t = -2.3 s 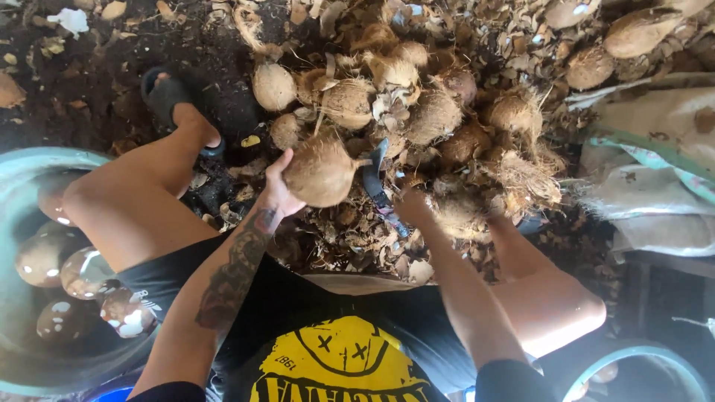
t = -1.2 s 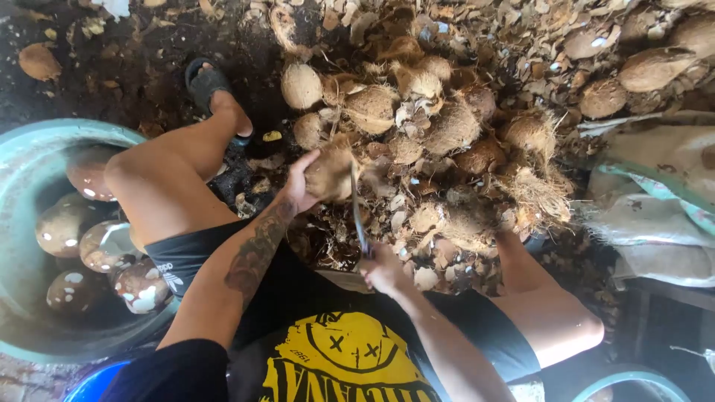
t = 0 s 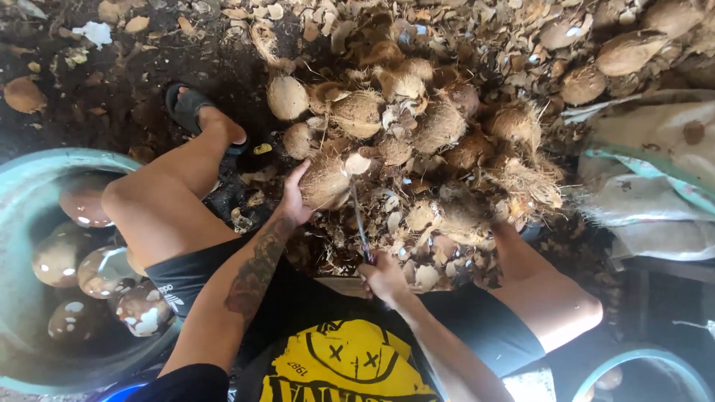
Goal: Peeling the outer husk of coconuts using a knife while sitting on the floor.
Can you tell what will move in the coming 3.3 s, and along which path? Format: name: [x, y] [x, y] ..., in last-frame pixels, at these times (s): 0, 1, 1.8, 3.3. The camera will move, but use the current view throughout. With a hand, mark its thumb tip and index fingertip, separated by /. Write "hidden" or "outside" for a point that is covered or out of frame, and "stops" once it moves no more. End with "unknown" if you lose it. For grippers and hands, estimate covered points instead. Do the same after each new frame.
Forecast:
curved machete knife: [360, 221] [365, 236] [420, 216] [382, 213]
left hand: [309, 156]/[328, 160] [302, 153]/[322, 152] [291, 153]/[317, 155] [314, 156]/[327, 160]
right hand: [359, 274]/[358, 279] [349, 272]/[353, 271] [373, 263]/[371, 264] [376, 263]/[375, 265]

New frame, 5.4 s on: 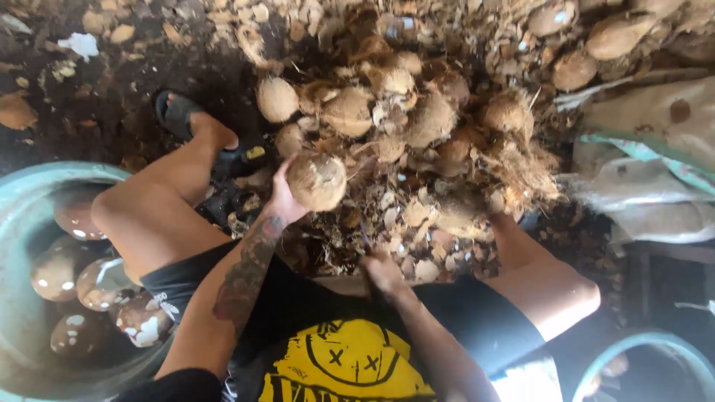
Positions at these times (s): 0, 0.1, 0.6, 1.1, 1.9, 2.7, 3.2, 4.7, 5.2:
curved machete knife: [365, 237] [369, 223] [363, 232] [366, 246] [402, 203] [350, 222] [371, 226] [355, 227] [452, 190]
left hand: [293, 159]/[315, 162] [286, 153]/[313, 154] [291, 150]/[312, 154] [285, 156]/[309, 152] [289, 156]/[303, 153] [295, 154]/[310, 160] [295, 162]/[312, 168] [307, 160]/[320, 160] [292, 157]/[307, 154]
right hand: [350, 265]/[356, 265] [363, 267]/[364, 273] [356, 265]/[363, 265] [355, 266]/[359, 263] [366, 251]/[363, 252] [352, 261]/[356, 247] [391, 278]/[370, 262] [357, 278]/[359, 283] [386, 247]/[388, 252]

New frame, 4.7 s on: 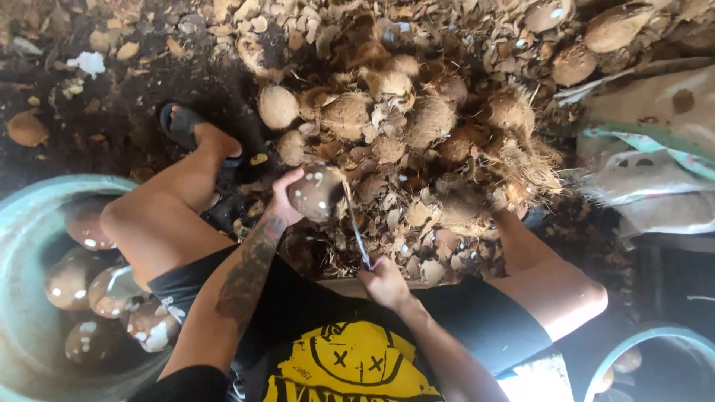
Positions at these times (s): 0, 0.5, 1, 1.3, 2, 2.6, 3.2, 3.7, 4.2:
brown coconut: [317, 192] [313, 178] [320, 190] [326, 205] [316, 188] [312, 185] [323, 190] [307, 178] [317, 185]
curved machete knife: [356, 229] [429, 204] [342, 213] [436, 206] [389, 174] [362, 241] [331, 210] hidden [300, 192]
left hand: [307, 164]/[321, 163] [293, 161]/[308, 158] [310, 173]/[317, 161] [313, 170]/[341, 179] [292, 162]/[319, 160] [291, 159]/[309, 157] [313, 168]/[317, 174] [283, 159]/[315, 155] [305, 162]/[317, 164]
right hand: [360, 279]/[362, 284] [386, 246]/[388, 251] [354, 264]/[356, 263] [371, 261]/[366, 259] [374, 247]/[369, 249] [361, 257]/[363, 266] [358, 270]/[358, 269] [356, 218]/[362, 216] [353, 245]/[354, 227]

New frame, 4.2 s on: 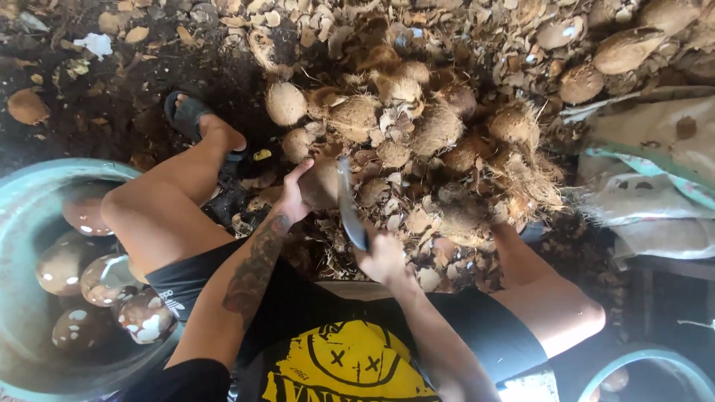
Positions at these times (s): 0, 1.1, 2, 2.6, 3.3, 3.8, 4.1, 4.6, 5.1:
brown coconut: [323, 184] [333, 201] [339, 201] [358, 205] [353, 203] [361, 211] [364, 204] [359, 211] [357, 205]
curved machete knife: [349, 208] [379, 190] [394, 177] stops
left hand: [313, 160]/[324, 163] [328, 171]/[336, 180] [333, 170]/[330, 186] [355, 182]/[363, 174] [349, 169]/[364, 182] [374, 207]/[377, 193] [355, 176]/[367, 179] [376, 208]/[375, 188] [354, 173]/[362, 176]
right hand: [356, 247]/[358, 230] [375, 227]/[382, 213] [363, 206]/[361, 194] [395, 192]/[380, 185] [371, 195]/[370, 180] [373, 178]/[357, 179] [381, 177]/[372, 167] [376, 170]/[365, 170] [384, 176]/[370, 181]

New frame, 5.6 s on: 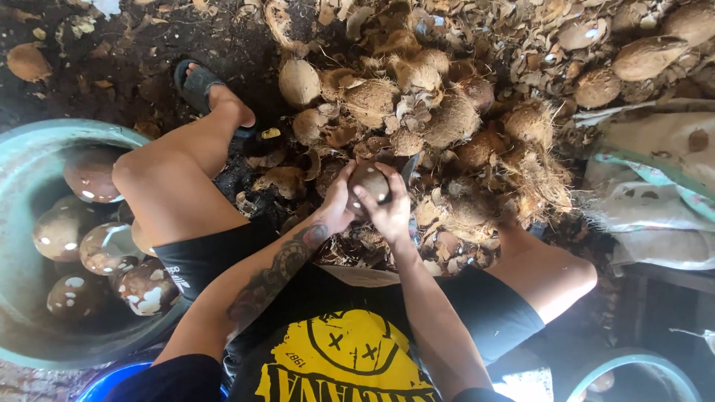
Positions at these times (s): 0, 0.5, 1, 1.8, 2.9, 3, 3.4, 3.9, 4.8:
brown coconut: [368, 188] [385, 203] [369, 190] [296, 143] [127, 164] [118, 163] [111, 169] stops
curved machete knife: [409, 173] [409, 173] [409, 173] [409, 173] [409, 173] [409, 173] [409, 173] [409, 173] [404, 138]
tan coconut with pointed tuft: [299, 83] [299, 83] [299, 83] [299, 83] [299, 83] [299, 83] [299, 83] [302, 81] [274, 96]
left hand: [357, 157]/[362, 174] [391, 194]/[400, 186] [358, 150]/[372, 166] [286, 108]/[293, 88] [59, 178]/[97, 163] [69, 169]/[83, 163] [54, 31]/[81, 32] [299, 67]/[296, 73] [283, 64]/[262, 81]
right hand: [359, 181]/[372, 166] [409, 172]/[381, 170] [400, 166]/[381, 153] [287, 187]/[308, 103] [144, 160]/[123, 144] [148, 136]/[130, 135] outside [413, 237]/[419, 226] [401, 241]/[407, 225]

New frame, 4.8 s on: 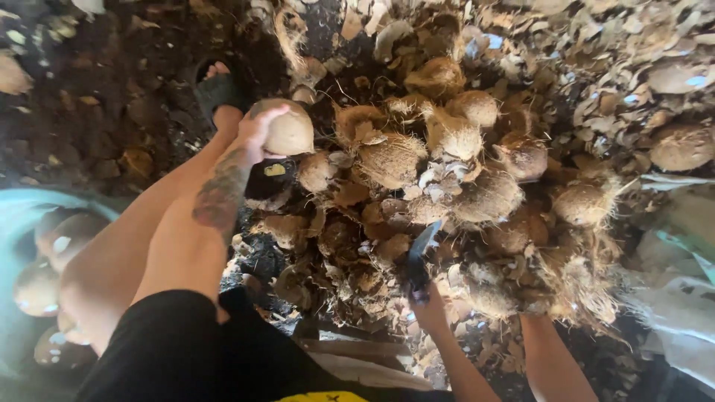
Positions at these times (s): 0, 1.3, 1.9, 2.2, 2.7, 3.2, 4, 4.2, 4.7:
curved machete knife: [420, 255] outside outside hidden outside outside outside outside hidden
tan coconut with pointed tuft: [281, 127] [332, 231] [325, 235] [327, 250] [332, 249] [324, 248] [334, 234] [327, 243] [335, 238]
left hand: [290, 106]/[267, 115] [301, 232]/[322, 220] [285, 233]/[317, 221] [290, 240]/[324, 224] [309, 242]/[322, 231] [280, 238]/[317, 224] [314, 230]/[320, 214] [316, 237]/[326, 224] [309, 234]/[329, 222]
right hand: [407, 302]/[417, 281] [366, 367]/[367, 363] [365, 367]/[363, 368] outside outside [371, 379]/[367, 388] outside [353, 362]/[355, 369] outside

